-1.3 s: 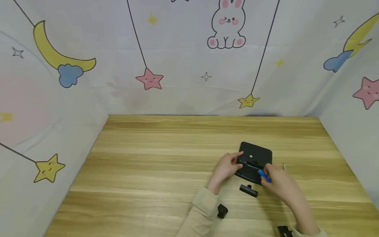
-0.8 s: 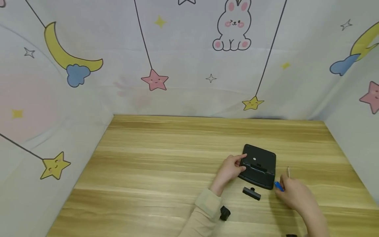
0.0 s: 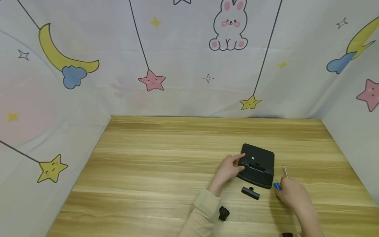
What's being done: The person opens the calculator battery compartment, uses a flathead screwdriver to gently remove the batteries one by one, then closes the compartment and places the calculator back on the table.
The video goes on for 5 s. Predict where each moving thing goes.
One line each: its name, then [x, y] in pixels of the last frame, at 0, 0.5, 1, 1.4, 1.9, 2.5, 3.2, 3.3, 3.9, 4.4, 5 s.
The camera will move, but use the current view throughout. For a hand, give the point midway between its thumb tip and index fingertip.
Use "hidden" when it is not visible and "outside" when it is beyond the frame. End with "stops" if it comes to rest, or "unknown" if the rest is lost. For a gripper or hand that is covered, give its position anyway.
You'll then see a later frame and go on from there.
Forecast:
black battery cover: [250, 193] [250, 193] [250, 193] [248, 191] [248, 192] [252, 171] [251, 165] stops
right hand: [275, 189] [273, 187] [256, 187] [247, 188] [245, 190] [252, 178] [254, 163] [254, 163] [254, 162] [254, 162] [252, 167]

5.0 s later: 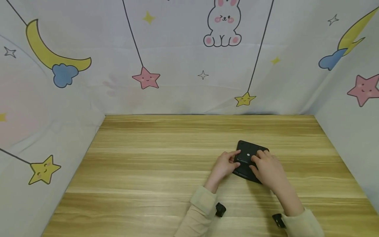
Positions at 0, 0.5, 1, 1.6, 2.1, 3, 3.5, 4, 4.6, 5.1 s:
left hand: [236, 156] [236, 156] [234, 155] [233, 154] [232, 154] [231, 150] [231, 150] [231, 150] [229, 149] [227, 149]
right hand: [247, 164] [247, 163] [252, 166] [260, 162] [260, 161] [263, 159] [265, 159] [265, 155] [262, 157] [258, 157]

